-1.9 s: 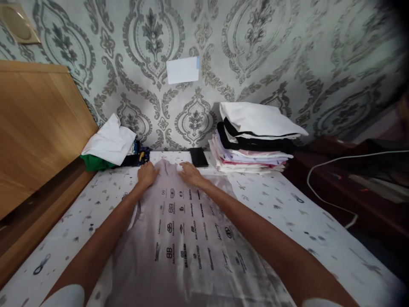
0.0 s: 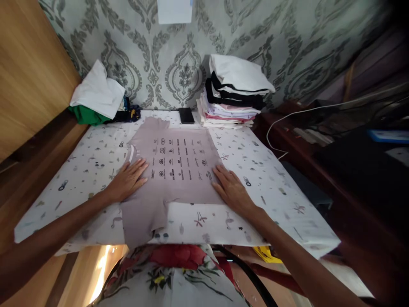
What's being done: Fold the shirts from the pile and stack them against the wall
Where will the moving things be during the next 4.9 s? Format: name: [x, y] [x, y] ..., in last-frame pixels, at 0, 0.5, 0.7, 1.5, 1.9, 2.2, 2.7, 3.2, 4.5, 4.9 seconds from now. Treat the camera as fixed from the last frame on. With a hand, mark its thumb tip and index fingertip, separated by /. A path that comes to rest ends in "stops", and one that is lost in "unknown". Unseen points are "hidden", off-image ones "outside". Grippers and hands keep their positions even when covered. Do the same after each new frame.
mauve T-shirt with black logos: [171, 159] [170, 160] [171, 159] [174, 163] [174, 164] [174, 167] stops
left hand: [146, 178]/[148, 164] [118, 210]/[144, 204] [121, 210]/[146, 208] [150, 121]/[147, 118] [151, 119]/[150, 117] [145, 143]/[143, 143] [143, 157]/[150, 158] [131, 138]/[132, 143] [139, 145]/[141, 147] [154, 155]/[154, 153]
right hand: [212, 182]/[210, 168] [236, 205]/[226, 196] [237, 200]/[224, 195] [205, 130]/[199, 126] [205, 131]/[203, 131] [212, 144]/[210, 146] [213, 149]/[210, 150] [178, 151]/[175, 151] [193, 151]/[192, 143] [211, 153]/[210, 147]

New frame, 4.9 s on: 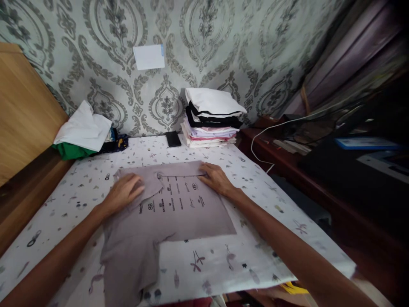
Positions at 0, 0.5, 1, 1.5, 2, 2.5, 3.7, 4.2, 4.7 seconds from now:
mauve T-shirt with black logos: [164, 198] [165, 197] [163, 196] [162, 198] [161, 198] [159, 199] [162, 185] stops
left hand: [141, 186]/[142, 184] [151, 187]/[151, 189] [159, 181]/[160, 170] [136, 217]/[144, 199] [106, 285]/[137, 269] [122, 237]/[124, 241] [130, 173]/[130, 172] [142, 182]/[144, 172] [154, 193]/[154, 181]
right hand: [200, 176]/[199, 169] [197, 170]/[195, 170] [181, 173]/[182, 163] [218, 204]/[212, 190] [234, 234]/[221, 228] [225, 214]/[221, 212] [210, 183]/[216, 191] [210, 182]/[212, 190] [211, 185]/[212, 180]

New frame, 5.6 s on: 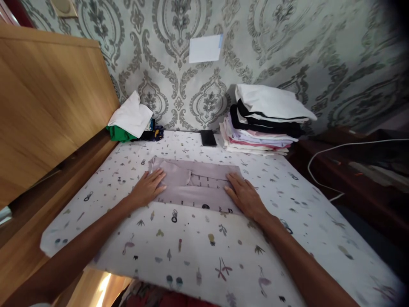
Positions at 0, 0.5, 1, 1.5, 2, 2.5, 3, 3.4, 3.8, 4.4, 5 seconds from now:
mauve T-shirt with black logos: [192, 182] [190, 184] [192, 183] [192, 184] [191, 183] [191, 182] [195, 184] [191, 184] [188, 181] [185, 183] [178, 182]
left hand: [165, 186]/[167, 174] [146, 161]/[150, 156] [151, 158]/[155, 158] [150, 156]/[152, 160] [150, 156]/[152, 158] [182, 181]/[183, 168] [201, 184]/[203, 174] [239, 190]/[233, 175] [230, 166]/[229, 169] [228, 172]/[226, 169] [198, 168]/[200, 163]
right hand: [226, 187]/[226, 176] [226, 186]/[225, 176] [226, 183]/[226, 174] [226, 184]/[226, 174] [226, 184]/[225, 174] [229, 182]/[226, 174] [271, 197]/[264, 196] [251, 201]/[253, 204] [244, 194]/[249, 194] [212, 191]/[209, 182] [189, 193]/[185, 185]

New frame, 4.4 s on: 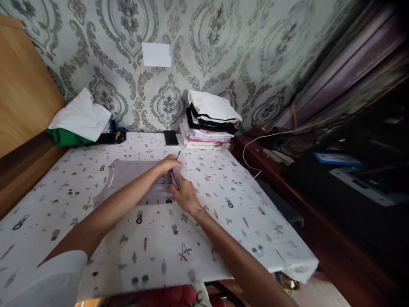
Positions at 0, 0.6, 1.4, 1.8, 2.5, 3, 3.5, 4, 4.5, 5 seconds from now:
mauve T-shirt with black logos: [148, 182] [141, 182] [144, 182] [144, 181] [144, 182] [143, 182] [143, 184] [142, 182] [141, 182] [138, 182]
left hand: [186, 166]/[184, 164] [160, 166]/[162, 161] [158, 166]/[159, 153] [158, 163]/[160, 154] [156, 163]/[159, 160] [155, 165]/[158, 162] [171, 171]/[171, 161] [173, 156]/[170, 150] [169, 166]/[176, 163] [156, 155]/[163, 152]
right hand: [172, 185]/[170, 178] [152, 190]/[148, 184] [161, 192]/[157, 192] [160, 191]/[156, 193] [153, 195]/[152, 196] [154, 194]/[152, 198] [146, 201]/[155, 183] [148, 200]/[154, 186] [171, 193]/[178, 188] [160, 190]/[165, 192]

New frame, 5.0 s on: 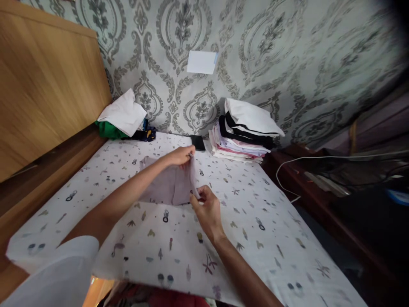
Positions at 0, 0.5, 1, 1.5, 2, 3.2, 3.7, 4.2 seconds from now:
mauve T-shirt with black logos: [169, 182] [153, 172] [152, 176] [153, 178] [152, 178] [152, 176] [155, 179] [165, 177]
left hand: [187, 159]/[194, 157] [152, 151]/[148, 152] [149, 158]/[152, 153] [172, 168]/[177, 163] [143, 173]/[138, 173] [163, 208]/[176, 197] [143, 182]/[142, 174] [147, 167]/[143, 167]
right hand: [192, 194]/[197, 198] [142, 192]/[136, 191] [135, 195]/[133, 195] [130, 209]/[134, 189] [175, 181]/[167, 175] [146, 162]/[142, 157] [153, 157]/[158, 158] [183, 166]/[186, 168]

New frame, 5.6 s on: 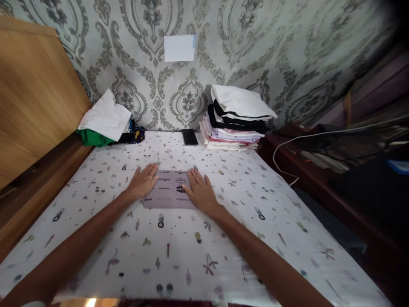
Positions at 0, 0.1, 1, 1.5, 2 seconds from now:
left hand: [157, 176]/[158, 167] [152, 174]/[153, 166] [154, 202]/[148, 196] [148, 203]/[146, 194] [150, 205]/[148, 191]
right hand: [182, 184]/[187, 172] [183, 183]/[187, 172] [170, 182]/[170, 169] [166, 191]/[169, 176] [205, 186]/[202, 187]

